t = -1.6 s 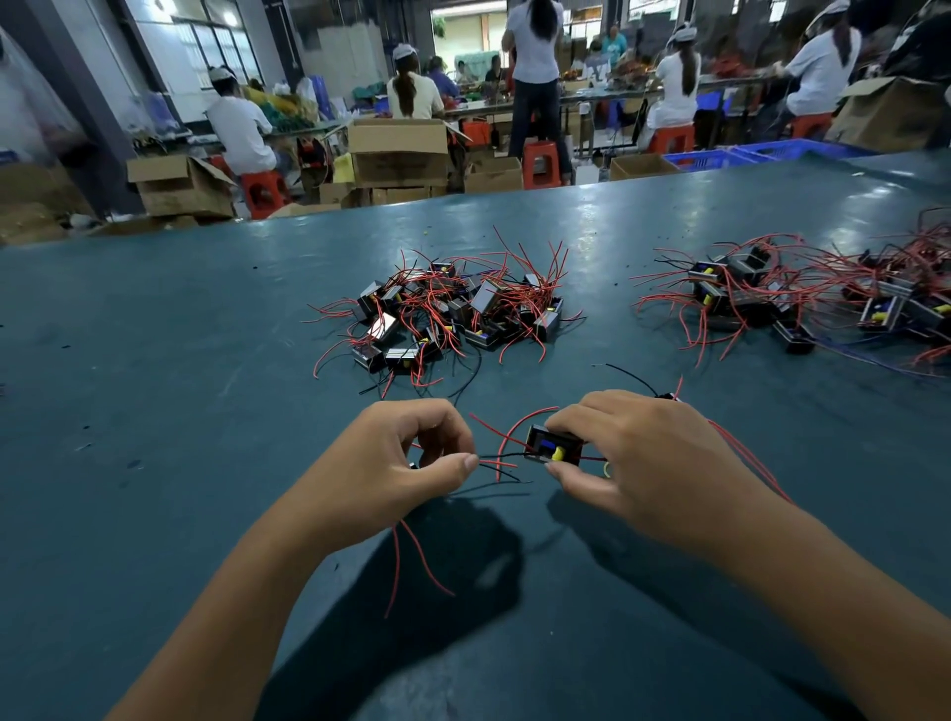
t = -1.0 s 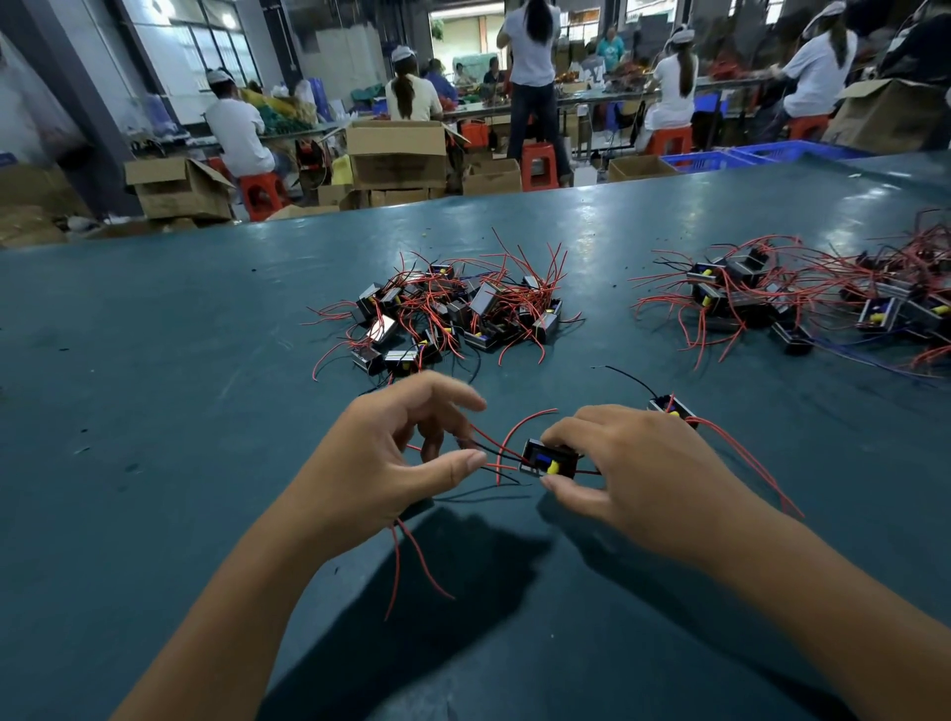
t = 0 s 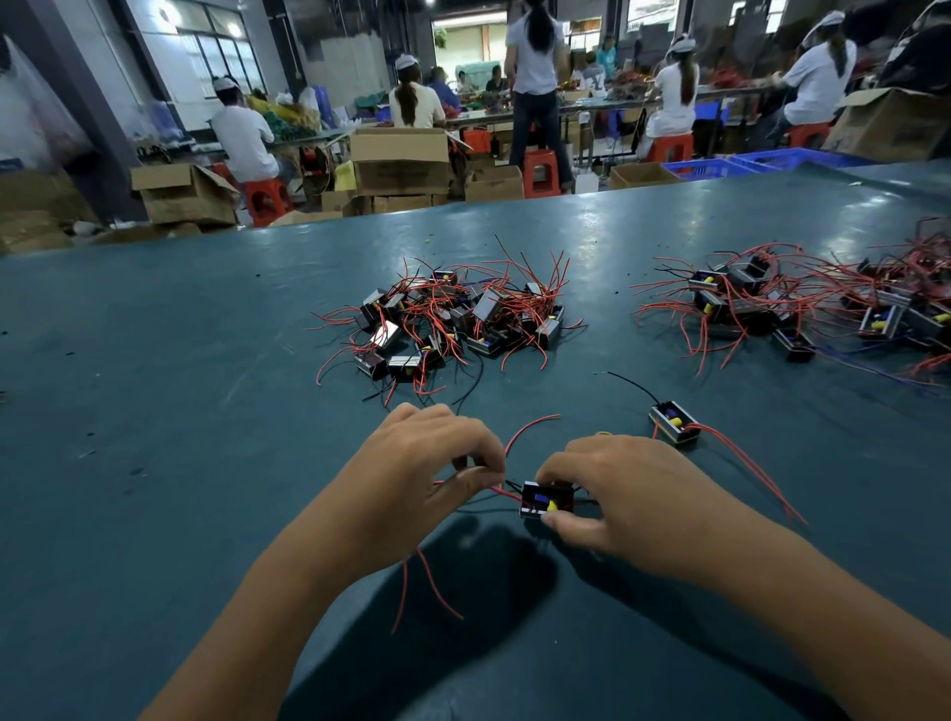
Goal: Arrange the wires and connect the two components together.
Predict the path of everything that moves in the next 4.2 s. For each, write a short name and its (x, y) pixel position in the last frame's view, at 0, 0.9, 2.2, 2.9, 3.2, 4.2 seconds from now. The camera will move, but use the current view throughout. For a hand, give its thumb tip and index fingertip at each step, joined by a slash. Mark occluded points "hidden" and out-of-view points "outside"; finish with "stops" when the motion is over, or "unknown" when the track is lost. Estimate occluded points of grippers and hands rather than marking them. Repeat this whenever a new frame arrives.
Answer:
small black module with red and black wires: (421, 520) (408, 499) (406, 515) (406, 516) (413, 516) (429, 528)
small black module with red and black wires: (547, 500) (554, 522) (570, 524) (581, 520) stops
left hand: (501, 471)/(496, 471) (461, 437)/(457, 438) (441, 460)/(442, 460) (454, 484)/(451, 489) (454, 507)/(453, 504) (526, 451)/(509, 451)
right hand: (532, 509)/(534, 481) (519, 472)/(523, 483) (532, 465)/(542, 480) (586, 465)/(544, 466) (594, 466)/(544, 461) (538, 472)/(545, 478)

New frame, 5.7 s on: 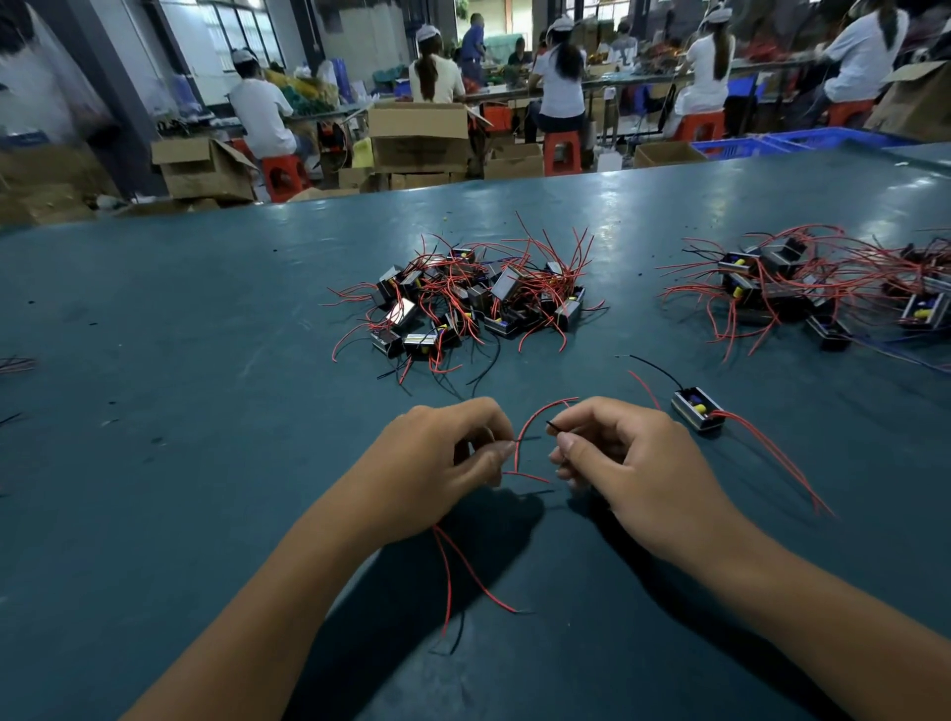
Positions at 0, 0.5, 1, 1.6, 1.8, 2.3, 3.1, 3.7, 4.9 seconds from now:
small black module with red and black wires: (432, 508) (454, 512) (461, 519) (455, 514) (456, 514) (461, 521) (459, 523) (455, 519) (476, 509)
small black module with red and black wires: (591, 497) (600, 490) (599, 489) (596, 486) (595, 484) (597, 453) (584, 456) (576, 466) (606, 454)
left hand: (510, 446)/(505, 452) (523, 437)/(515, 449) (539, 440)/(528, 455) (531, 436)/(532, 451) (533, 436)/(531, 451) (550, 422)/(531, 432) (533, 447)/(527, 457) (535, 454)/(525, 453) (545, 453)/(544, 444)
right hand: (560, 440)/(551, 438) (554, 428)/(545, 429) (543, 422)/(541, 428) (543, 423)/(544, 431) (540, 424)/(541, 432) (539, 441)/(534, 448) (542, 449)/(540, 459) (536, 468)/(540, 478) (558, 453)/(563, 465)

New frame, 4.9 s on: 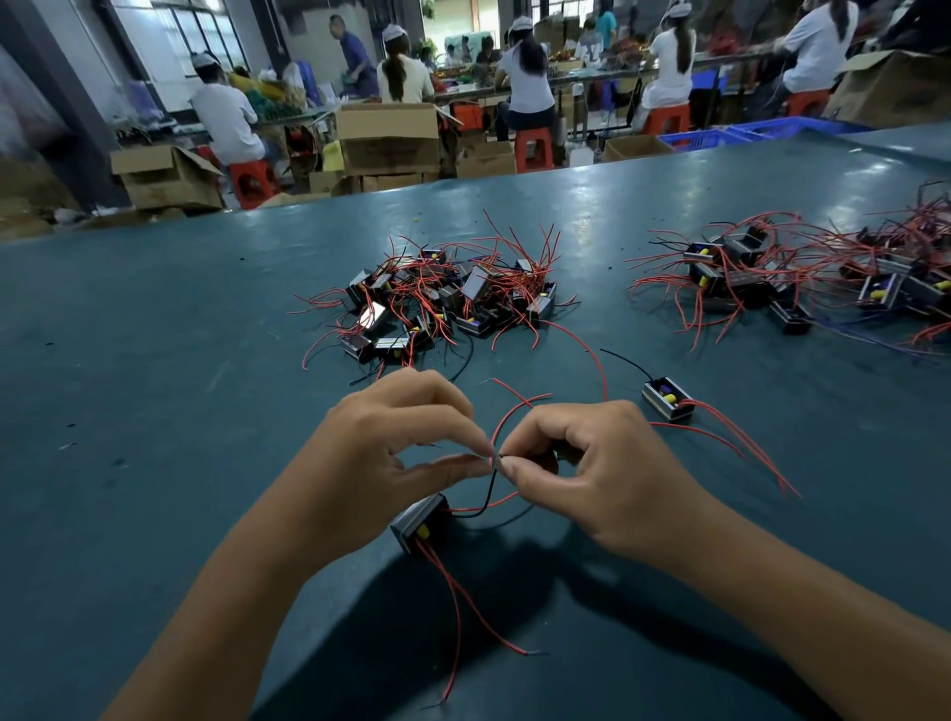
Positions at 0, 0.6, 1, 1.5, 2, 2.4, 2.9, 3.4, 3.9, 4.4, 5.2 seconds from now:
small black module with red and black wires: (421, 523) (420, 519) (419, 520) (420, 524) (424, 530) (418, 522) (422, 531) (417, 525) (434, 527) (442, 526) (449, 529)
small black module with red and black wires: (551, 459) (544, 467) (543, 471) (542, 471) (543, 486) (549, 502) (576, 516) (568, 509) (570, 507) (568, 510) (563, 498)
left hand: (488, 462)/(489, 453) (492, 467)/(490, 462) (487, 478)/(487, 472) (497, 459)/(485, 466) (488, 456)/(474, 486) (494, 469)/(497, 475) (487, 485)/(504, 485) (489, 431)/(485, 450) (502, 437)/(505, 454) (502, 429)/(503, 446) (502, 429)/(507, 451)
right hand: (505, 461)/(509, 473) (500, 474)/(503, 480) (496, 477)/(499, 482) (500, 470)/(507, 480) (504, 474)/(516, 483) (488, 497)/(498, 491) (521, 449)/(531, 438) (529, 438)/(530, 440) (535, 418)/(528, 424) (539, 414)/(535, 423) (521, 409)/(522, 415)

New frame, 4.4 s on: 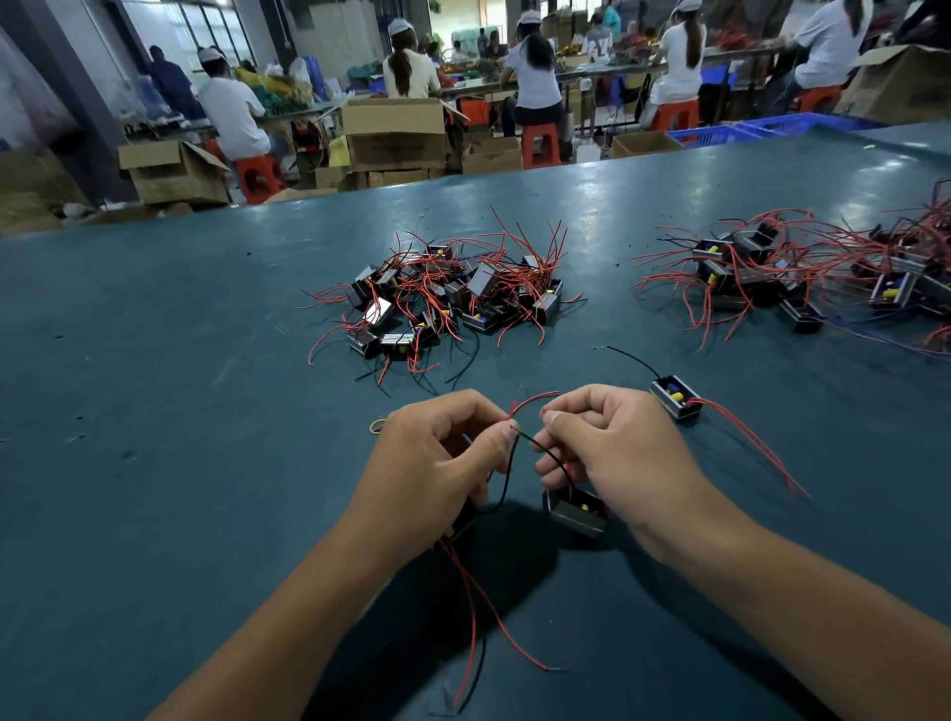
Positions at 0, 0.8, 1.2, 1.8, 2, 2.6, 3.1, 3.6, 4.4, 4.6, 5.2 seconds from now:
small black module with red and black wires: (447, 525) (454, 528) (458, 525) (467, 522) (475, 513) (479, 518) (465, 506) stops
small black module with red and black wires: (575, 510) (571, 498) (570, 498) (568, 496) (579, 488) (579, 502) (572, 464) (579, 453) (582, 452) (587, 445) (578, 456)
left hand: (509, 427)/(510, 444) (509, 427)/(514, 450) (515, 427)/(516, 450) (518, 426)/(522, 450) (484, 406)/(503, 386) (500, 442)/(494, 441) (505, 446)/(491, 480) (501, 454)/(509, 437) (510, 423)/(503, 460) (495, 433)/(497, 414) (503, 443)/(494, 444)
right hand: (546, 412)/(543, 421) (529, 407)/(529, 413) (523, 409)/(521, 415) (522, 409)/(523, 415) (524, 404)/(525, 412) (507, 455)/(511, 463) (506, 460)/(513, 468) (511, 456)/(514, 465) (514, 441)/(518, 453) (519, 438)/(523, 449) (509, 457)/(513, 468)

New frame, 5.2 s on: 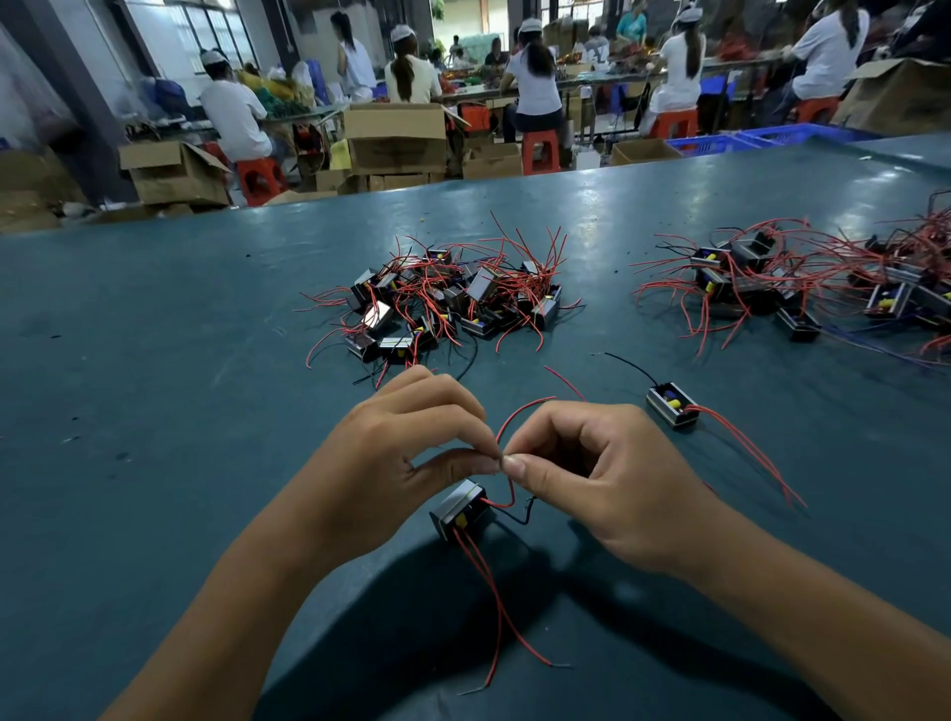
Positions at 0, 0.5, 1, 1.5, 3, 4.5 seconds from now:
small black module with red and black wires: (459, 510) (458, 510) (448, 511) (438, 502) (456, 464) (569, 384)
small black module with red and black wires: (575, 462) (570, 467) (570, 465) (579, 486) (583, 441) (602, 391)
left hand: (500, 448)/(491, 449) (500, 448)/(492, 463) (494, 448)/(495, 474) (510, 445)/(502, 460) (462, 454)/(467, 469) (520, 429)/(510, 453)
right hand: (506, 463)/(510, 474) (499, 468)/(510, 477) (508, 451)/(512, 458) (524, 419)/(528, 431) (559, 456)/(576, 445) (577, 377)/(580, 375)

